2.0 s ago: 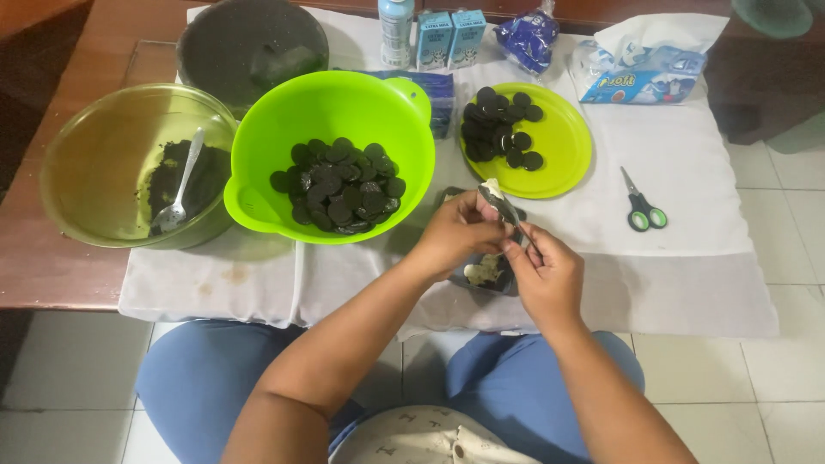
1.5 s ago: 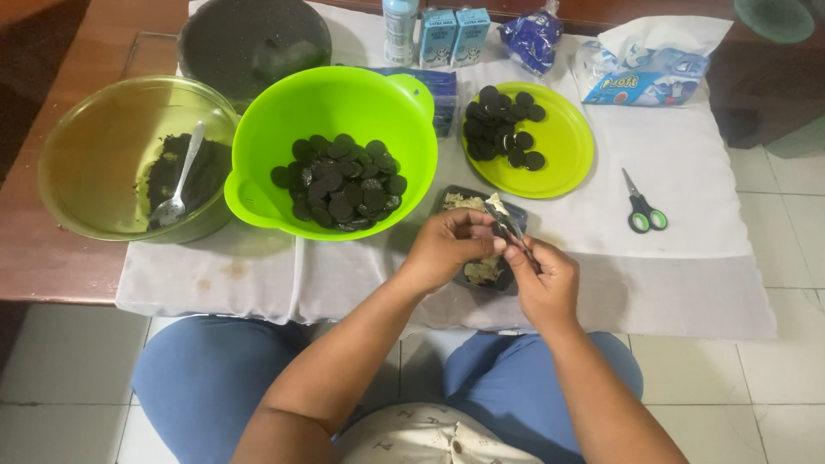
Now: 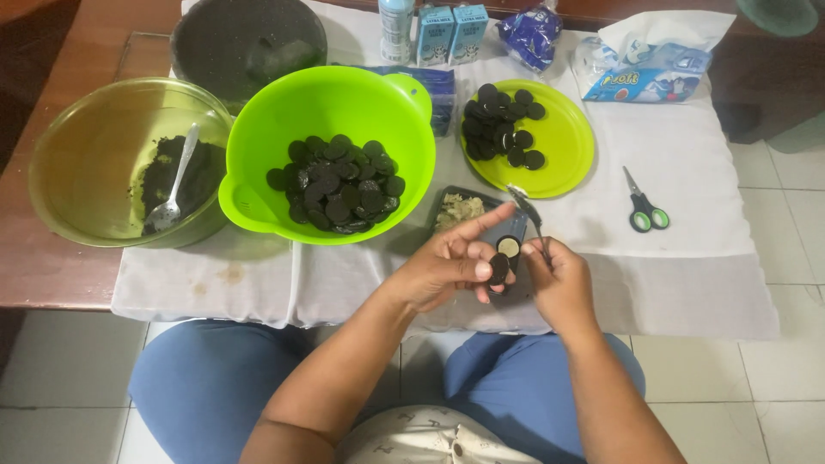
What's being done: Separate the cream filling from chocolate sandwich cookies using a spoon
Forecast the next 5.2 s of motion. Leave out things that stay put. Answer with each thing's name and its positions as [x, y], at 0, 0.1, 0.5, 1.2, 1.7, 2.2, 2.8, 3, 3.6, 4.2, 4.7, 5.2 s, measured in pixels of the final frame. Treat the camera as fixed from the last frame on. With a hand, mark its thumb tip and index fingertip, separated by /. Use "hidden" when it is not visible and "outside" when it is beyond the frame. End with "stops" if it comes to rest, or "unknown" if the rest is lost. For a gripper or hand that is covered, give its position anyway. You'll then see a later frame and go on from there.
metal spoon: [536, 226] [543, 224] [560, 215] [544, 218] [522, 236] [524, 233] [540, 240] [530, 235] [520, 251] [554, 259] [546, 236] [521, 241]
chocolate sandwich cookie with cream: [508, 246] [511, 245] [517, 241] [513, 247] [493, 210] [501, 216] [500, 222] [508, 238] [498, 233] [485, 254] [459, 234] [329, 190]
left hand: [491, 272]/[506, 208] [483, 263]/[491, 203] [397, 209]/[382, 146] [516, 270]/[507, 213] [496, 230]/[480, 196] [510, 236]/[495, 203] [506, 239]/[488, 206] [506, 254]/[498, 234] [502, 247]/[498, 233] [485, 268]/[486, 243] [464, 254]/[463, 222] [336, 202]/[323, 177]
right hand: [526, 248]/[521, 259] [531, 247]/[523, 255] [530, 241]/[529, 243] [526, 242]/[522, 252] [538, 262]/[523, 265] [534, 262]/[519, 264] [548, 255]/[526, 269] [545, 256]/[531, 277] [537, 270]/[523, 284] [571, 285]/[563, 278] [564, 257]/[556, 258] [555, 253]/[550, 251]

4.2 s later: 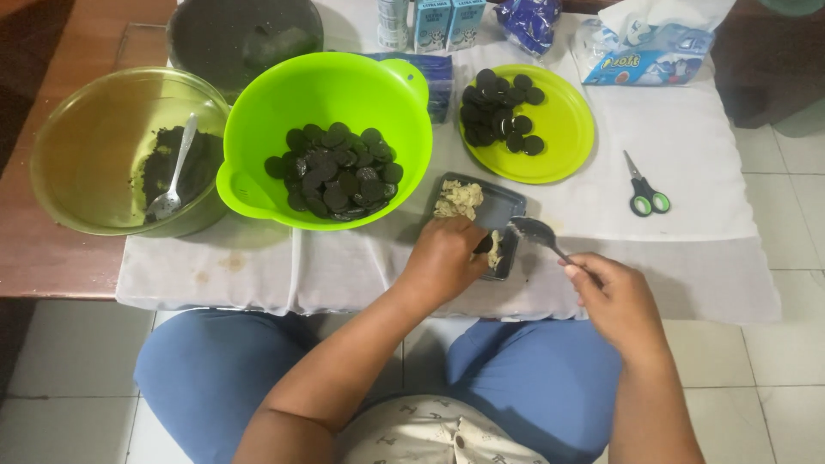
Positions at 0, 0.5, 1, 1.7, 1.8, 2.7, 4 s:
metal spoon: [554, 246] [546, 223] [521, 228] [528, 245] [532, 244] [626, 138] [537, 187]
chocolate sandwich cookie with cream: [485, 242] [458, 222] [327, 181] hidden hidden hidden hidden
chocolate sandwich cookie: [516, 142] [516, 142] [516, 142] [516, 142] [516, 142] hidden [507, 203]
left hand: [486, 257]/[486, 231] [463, 242]/[462, 209] [334, 193]/[321, 168] [441, 266]/[463, 208] [449, 269]/[467, 209] [517, 140]/[521, 138] [508, 212]/[500, 189]
right hand: [572, 272]/[564, 265] [565, 244]/[556, 245] [555, 240]/[551, 238] [560, 258]/[562, 252] [563, 257]/[563, 253] [622, 163]/[603, 161] [514, 212]/[514, 203]

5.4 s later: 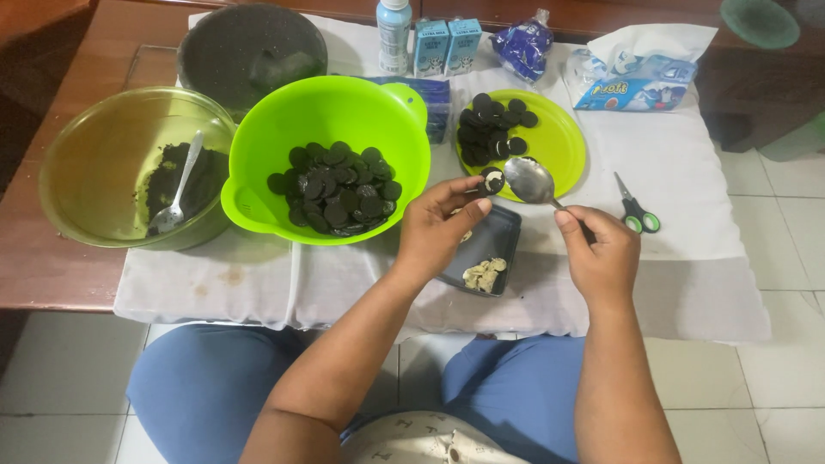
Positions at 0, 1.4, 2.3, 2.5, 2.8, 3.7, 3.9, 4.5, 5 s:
metal spoon: [553, 201] [556, 207] [544, 212] [538, 214] [537, 215] [467, 195] [478, 192] [531, 208] [514, 251]
chocolate sandwich cookie: [492, 180] [491, 186] [490, 195] [489, 199] [483, 201] [381, 190] [408, 201] [469, 228] [482, 225]
left hand: [490, 206]/[481, 176] [484, 211]/[478, 182] [485, 213]/[480, 187] [486, 214]/[482, 187] [475, 204]/[477, 183] [368, 187]/[379, 168] [396, 202]/[409, 178] [474, 245]/[474, 214] [486, 240]/[476, 208]
right hand: [559, 213]/[561, 215] [564, 220]/[563, 222] [551, 220]/[551, 225] [547, 222]/[546, 227] [546, 225]/[545, 231] [474, 206]/[471, 212] [489, 206]/[483, 212] [542, 233]/[524, 235] [529, 278]/[515, 278]

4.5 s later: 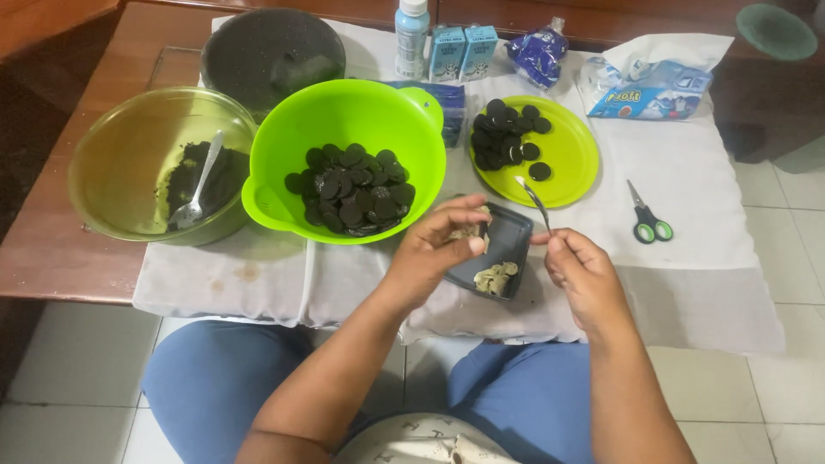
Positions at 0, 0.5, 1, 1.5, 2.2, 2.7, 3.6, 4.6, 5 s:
metal spoon: [543, 211] [524, 254] [523, 254] [526, 251] [532, 256] [534, 282] [556, 270] [530, 245] [533, 248]
chocolate sandwich cookie: [481, 229] [493, 228] [489, 222] [493, 221] [517, 253] [509, 240] [500, 259] [515, 229] [514, 222]
left hand: [485, 247]/[486, 215] [496, 242]/[487, 210] [500, 240]/[484, 208] [502, 239]/[488, 208] [520, 264]/[514, 247] [507, 252]/[503, 235] [502, 273]/[498, 250] [521, 235]/[513, 233] [522, 230]/[508, 220]
right hand: [553, 237]/[534, 238] [539, 282]/[524, 281] [536, 281]/[523, 278] [535, 279]/[522, 277] [544, 274]/[533, 286] [549, 302]/[542, 306] [576, 287]/[564, 297] [542, 287]/[530, 273] [541, 289]/[529, 276]

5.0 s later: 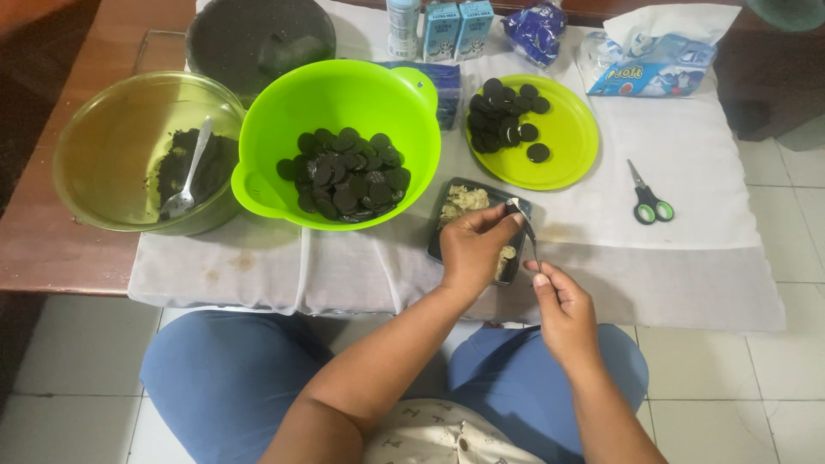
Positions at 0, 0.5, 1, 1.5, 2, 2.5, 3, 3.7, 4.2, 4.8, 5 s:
metal spoon: [531, 237] [551, 246] [539, 256] [534, 265] [552, 251] [537, 259] [550, 269] [546, 267] [543, 287] [548, 270] [548, 269]
chocolate sandwich cookie: [512, 211] [498, 210] [518, 236] [515, 232] [496, 227] [501, 248] [498, 242] [508, 257] [508, 247] [490, 260] [491, 261]
left hand: [520, 219]/[506, 209] [505, 222]/[492, 203] [518, 252]/[513, 226] [514, 248]/[507, 225] [497, 242]/[488, 221] [504, 266]/[498, 238] [501, 256]/[496, 236] [506, 271]/[504, 253] [506, 260]/[503, 249] [492, 272]/[486, 256] [494, 276]/[488, 258]
right hand: [540, 279]/[527, 266] [558, 276]/[539, 268] [554, 270]/[533, 286] [548, 284]/[534, 301] [560, 274]/[552, 266] [561, 287]/[556, 279] [565, 297]/[552, 290] [562, 293]/[545, 290] [563, 310]/[553, 305] [566, 291]/[566, 286] [568, 290]/[563, 287]

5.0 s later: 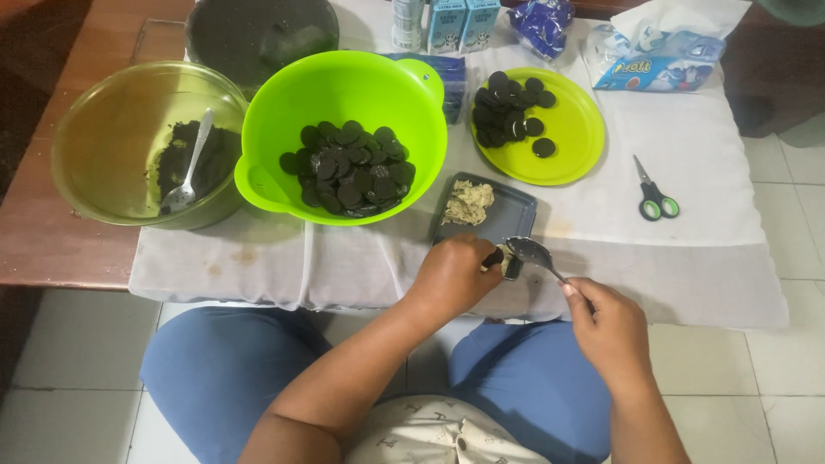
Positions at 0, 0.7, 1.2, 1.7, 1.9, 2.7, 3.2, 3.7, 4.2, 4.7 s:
metal spoon: [550, 267] [543, 239] [528, 279] [547, 255] [546, 254] [603, 148] [687, 160] [673, 163] [550, 202] [532, 213]
chocolate sandwich cookie: [494, 259] [532, 240] [506, 221] [502, 228] [497, 236] hidden hidden hidden hidden hidden
chocolate sandwich cookie: [544, 147] [544, 147] [544, 147] [544, 147] [544, 147] [544, 147] [537, 165] [529, 183] [522, 201] [514, 211]
left hand: [497, 274]/[490, 256] [535, 258]/[528, 229] [505, 235]/[501, 216] [500, 246]/[497, 221] [497, 252]/[497, 224] [386, 164]/[368, 144] [541, 152]/[541, 149] [554, 155]/[551, 151] [525, 209]/[515, 189] [513, 216]/[505, 200]
right hand: [570, 289]/[566, 286] [552, 270]/[538, 283] [545, 297]/[536, 301] [557, 280]/[541, 278] [560, 274]/[548, 275] [598, 176]/[577, 181] [670, 179]/[642, 183] [651, 180]/[629, 185] [529, 224]/[535, 209] [523, 221]/[521, 215]

